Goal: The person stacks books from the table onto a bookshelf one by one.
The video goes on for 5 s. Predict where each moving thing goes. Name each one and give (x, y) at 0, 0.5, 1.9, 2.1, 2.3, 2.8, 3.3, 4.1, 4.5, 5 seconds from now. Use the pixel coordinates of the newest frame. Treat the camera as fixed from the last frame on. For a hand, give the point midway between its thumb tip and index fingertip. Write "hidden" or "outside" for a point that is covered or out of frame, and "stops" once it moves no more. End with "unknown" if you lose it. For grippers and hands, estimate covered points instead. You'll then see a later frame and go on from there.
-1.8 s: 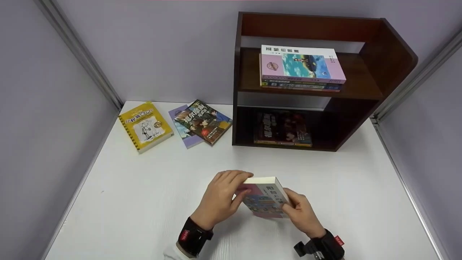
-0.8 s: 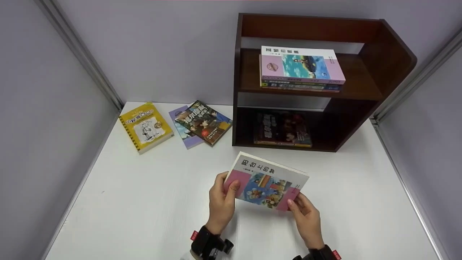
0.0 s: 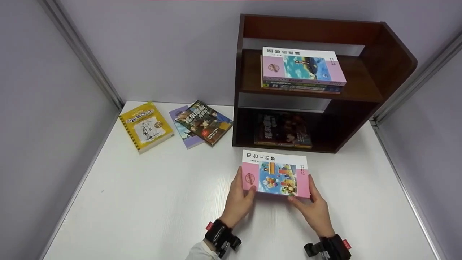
pink and white book: (275, 174) (283, 160) (282, 137) (283, 134) (283, 132) (283, 130) stops
left hand: (246, 177) (256, 164) (256, 142) (255, 141) (256, 139) (258, 140) (255, 142) (253, 142) (256, 142) (249, 140)
right hand: (299, 185) (307, 171) (306, 147) (307, 146) (308, 144) (307, 142) (307, 140) (306, 140) (306, 140) (311, 145)

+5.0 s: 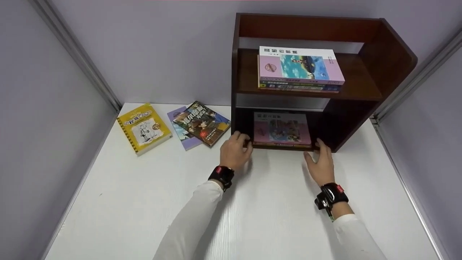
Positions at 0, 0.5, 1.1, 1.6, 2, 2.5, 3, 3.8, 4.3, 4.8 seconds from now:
detective book with dark cartoon cover: (202, 123) (202, 124) (201, 125) (201, 129) (201, 136) (199, 142) (226, 161) (262, 180) (266, 177) (267, 183)
left hand: (247, 141) (210, 138) (209, 139) (204, 145) (199, 146) (194, 154) (217, 176) (256, 195) (250, 191) (225, 169)
right hand: (310, 145) (301, 162) (287, 177) (288, 178) (288, 180) (286, 181) (275, 181) (271, 189) (280, 194) (288, 189)

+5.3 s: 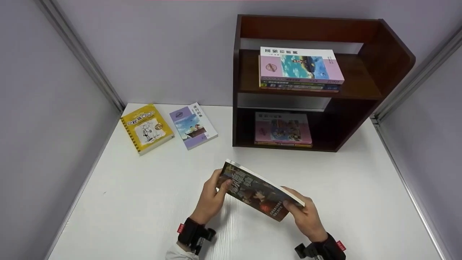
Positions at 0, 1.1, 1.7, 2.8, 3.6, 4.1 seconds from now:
detective book with dark cartoon cover: (258, 191) (258, 174) (258, 174) (288, 140) (304, 84) (302, 74)
left hand: (231, 175) (223, 170) (228, 171) (250, 143) (264, 91) (265, 77)
right hand: (280, 193) (287, 186) (286, 187) (320, 154) (339, 95) (333, 81)

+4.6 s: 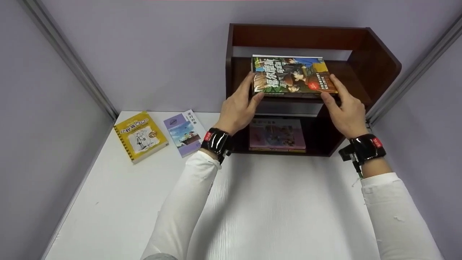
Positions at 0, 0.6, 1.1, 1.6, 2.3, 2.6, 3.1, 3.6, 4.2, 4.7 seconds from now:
left hand: (257, 82) (253, 85) (258, 85) (258, 85) (258, 86) (255, 85) (255, 103) (246, 125) (210, 144) (189, 154)
right hand: (327, 83) (330, 86) (330, 87) (332, 87) (332, 87) (334, 90) (332, 102) (330, 114) (312, 150) (296, 180)

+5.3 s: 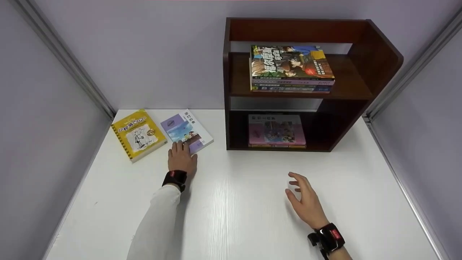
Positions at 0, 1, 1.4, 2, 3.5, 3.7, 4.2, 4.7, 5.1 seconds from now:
purple and white book: (186, 132) (193, 150) (191, 153) (201, 156) (248, 183) (250, 181) (257, 175) (255, 187) (254, 195)
left hand: (190, 149) (199, 164) (199, 167) (200, 170) (248, 197) (249, 199) (246, 200) (227, 168) (231, 183)
right hand: (286, 181) (275, 187) (276, 188) (265, 190) (270, 188) (266, 192) (273, 192) (277, 199) (275, 199)

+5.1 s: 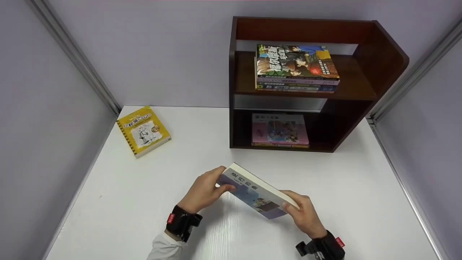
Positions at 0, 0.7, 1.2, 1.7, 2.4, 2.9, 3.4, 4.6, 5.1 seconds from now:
purple and white book: (257, 191) (262, 176) (269, 170) (276, 165) (283, 146) (281, 139) (281, 135) (280, 130) (280, 129)
left hand: (234, 180) (235, 173) (241, 167) (247, 165) (255, 151) (256, 143) (258, 141) (251, 143) (251, 144)
right hand: (277, 197) (290, 181) (300, 178) (303, 173) (307, 155) (304, 145) (305, 143) stops

